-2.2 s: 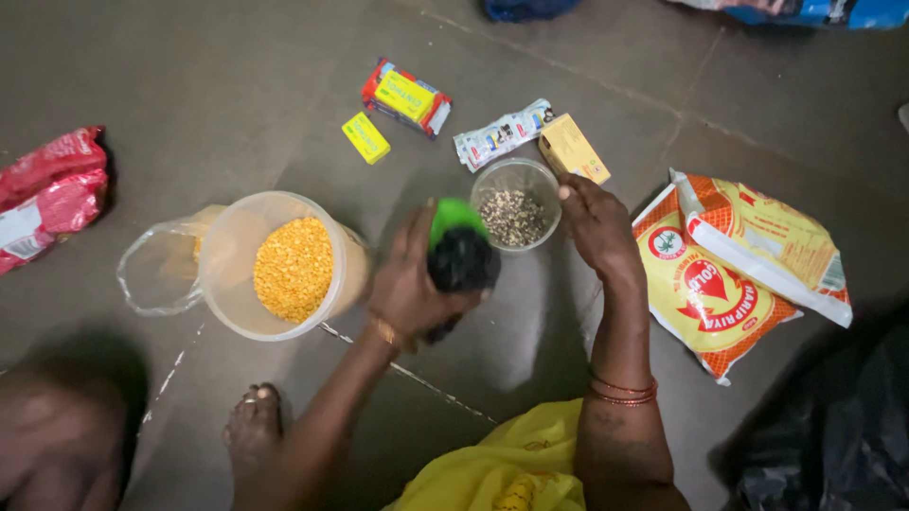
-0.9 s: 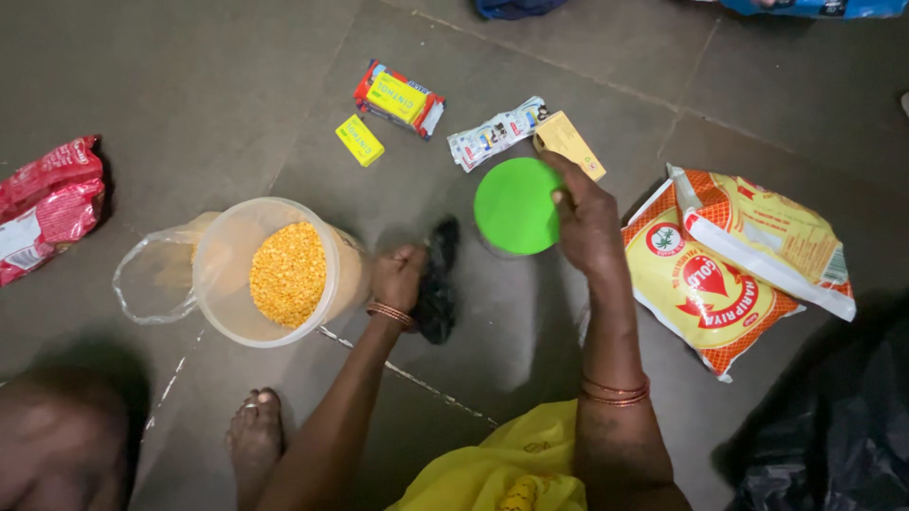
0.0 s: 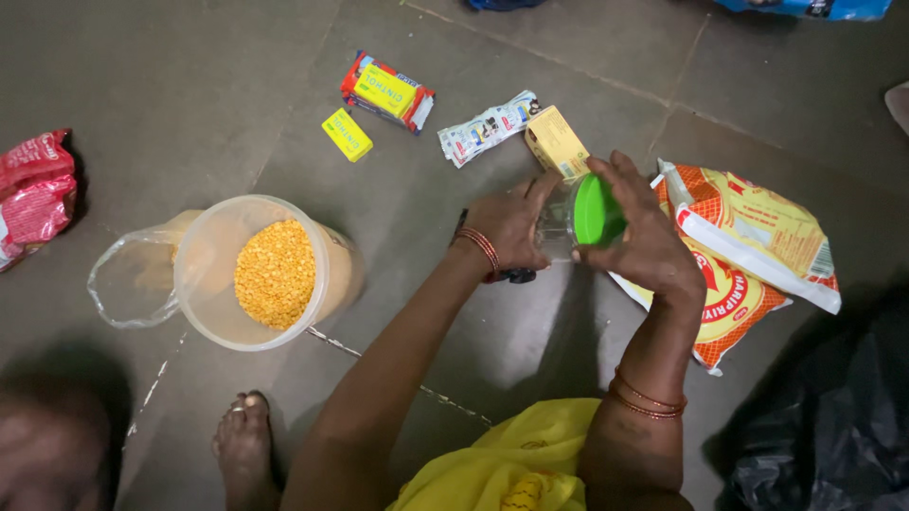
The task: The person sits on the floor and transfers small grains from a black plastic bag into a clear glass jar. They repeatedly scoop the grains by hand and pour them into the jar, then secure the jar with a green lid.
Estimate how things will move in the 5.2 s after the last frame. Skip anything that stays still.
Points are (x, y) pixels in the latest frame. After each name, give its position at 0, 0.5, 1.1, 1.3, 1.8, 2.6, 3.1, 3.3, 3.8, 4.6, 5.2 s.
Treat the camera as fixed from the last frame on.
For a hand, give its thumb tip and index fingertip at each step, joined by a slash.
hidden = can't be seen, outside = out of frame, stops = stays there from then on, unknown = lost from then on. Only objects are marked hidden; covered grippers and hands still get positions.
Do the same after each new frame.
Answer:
green lid: (595, 210) (588, 206) (591, 207) (593, 208) (570, 200) (561, 184) (511, 203) (540, 172) (611, 105) (589, 140) (602, 138)
clear jar of dark grains: (560, 221) (554, 219) (549, 219) (552, 220) (541, 218) (532, 217) (510, 236) (530, 215) (577, 151) (547, 182) (563, 180)
small black plastic bag: (517, 273) (520, 276) (519, 276) (521, 277) (524, 279) (529, 274) (526, 279) (529, 264) (525, 271) (478, 317) (374, 259)
left hand: (543, 266)/(555, 173) (546, 266)/(554, 174) (545, 265)/(546, 173) (547, 267)/(550, 175) (550, 265)/(532, 174) (547, 256)/(525, 172) (551, 244)/(498, 178) (557, 214)/(508, 159) (548, 225)/(524, 183) (450, 321)/(448, 306) (330, 260)/(329, 247)
right hand: (577, 255)/(596, 158) (578, 257)/(597, 162) (573, 236)/(607, 154) (569, 219)/(614, 160) (556, 220)/(582, 149) (553, 191)/(599, 141) (510, 238)/(548, 161) (539, 200)/(589, 134) (587, 175)/(630, 127) (579, 170)/(625, 120) (559, 164)/(605, 121)

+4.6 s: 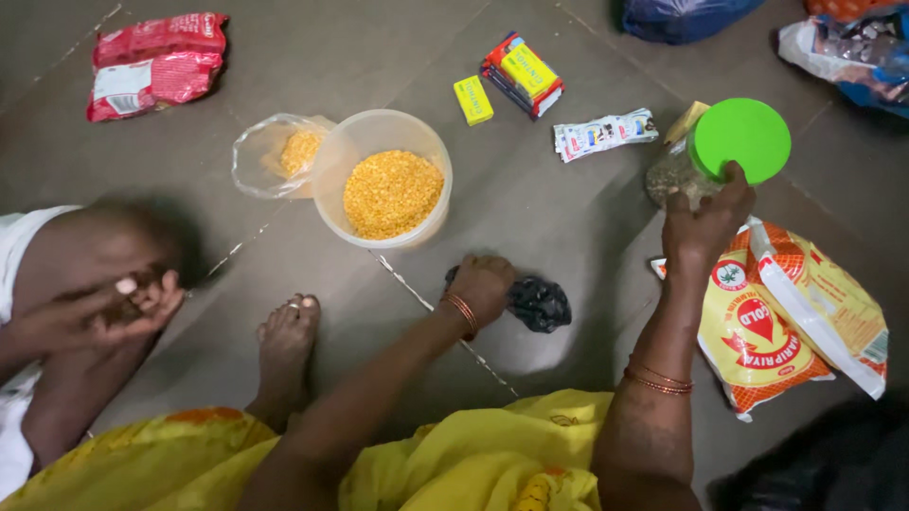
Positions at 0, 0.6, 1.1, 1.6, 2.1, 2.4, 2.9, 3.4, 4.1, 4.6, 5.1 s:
green lid: (741, 141) (732, 136) (780, 158) stops
clear jar of dark grains: (685, 170) (688, 173) (696, 200) stops
small black plastic bag: (531, 301) (476, 207) (515, 254) (495, 261) (439, 243) (376, 215) (400, 263) (395, 276) (431, 254) (450, 261) (508, 283)
clear plastic tub of yellow lentils: (384, 180) (375, 174) (435, 189) (422, 205) (432, 203) (463, 213) (458, 257) (375, 248) stops
left hand: (504, 297)/(507, 283) (441, 193)/(442, 183) (487, 237)/(491, 224) (477, 239)/(481, 230) (414, 212)/(416, 208) (357, 200)/(348, 195) (376, 246)/(377, 237) (369, 245)/(388, 231) (383, 249)/(391, 207) (365, 211)/(374, 207) (440, 250)/(448, 245)
right hand: (677, 194)/(734, 163) (655, 187)/(711, 161) (617, 207)/(680, 188) (525, 248)/(535, 212) (478, 233)/(484, 214) (496, 229)/(511, 212) (507, 279)/(514, 269) (454, 282)/(458, 271) (497, 245)/(493, 247) (535, 223)/(524, 229) (571, 239)/(569, 251)

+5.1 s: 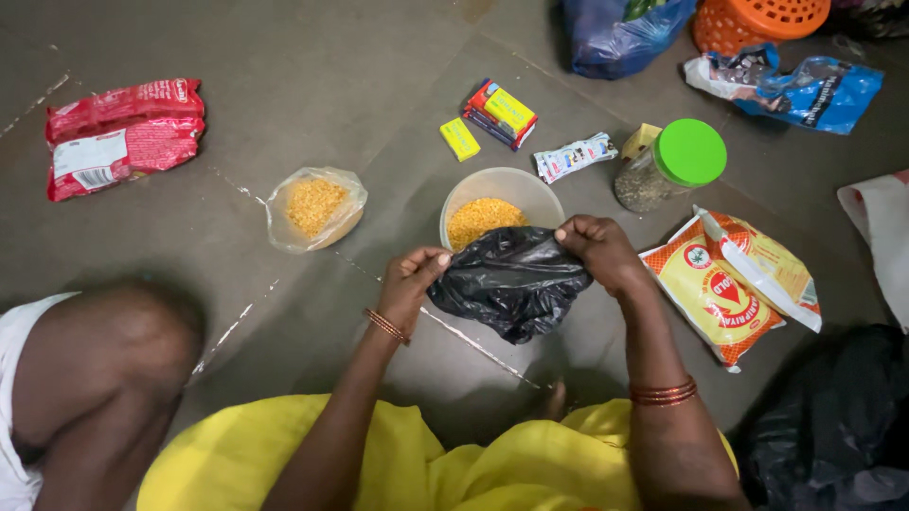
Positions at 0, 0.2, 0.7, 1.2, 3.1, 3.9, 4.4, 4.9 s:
small black plastic bag: (511, 280) (515, 273) (508, 279) (453, 292) hidden hidden (103, 262) (103, 262)
clear plastic tub of yellow lentils: (497, 213) (497, 213) (502, 217) (457, 226) hidden (139, 236) stops
left hand: (447, 260)/(451, 255) (458, 271)/(449, 254) (463, 258)/(430, 229) (399, 253)/(386, 240) (133, 227)/(117, 222) (480, 330)/(450, 262) stops
right hand: (559, 234)/(558, 244) (559, 220)/(562, 230) (553, 212)/(558, 209) (518, 217)/(507, 224) (601, 178)/(587, 190) (787, 170)/(748, 127) (831, 182)/(786, 130) (831, 191)/(787, 139)

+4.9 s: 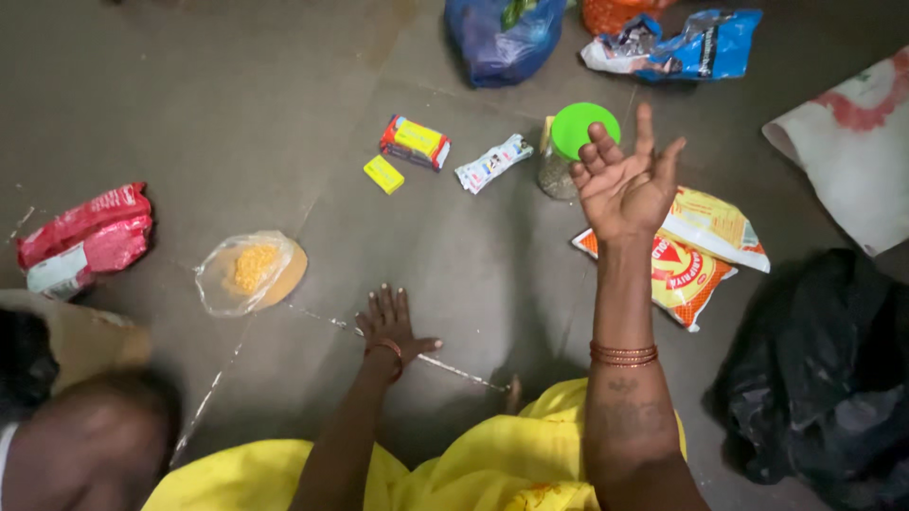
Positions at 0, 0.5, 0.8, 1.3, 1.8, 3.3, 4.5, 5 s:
left hand: (439, 345)/(398, 288) (429, 324)/(398, 284) stops
right hand: (689, 141)/(643, 104) (701, 144)/(647, 116) (692, 142)/(635, 117) (691, 141)/(643, 108) (690, 147)/(644, 114) (676, 143)/(628, 116) (664, 140)/(617, 124) (645, 140)/(602, 131)

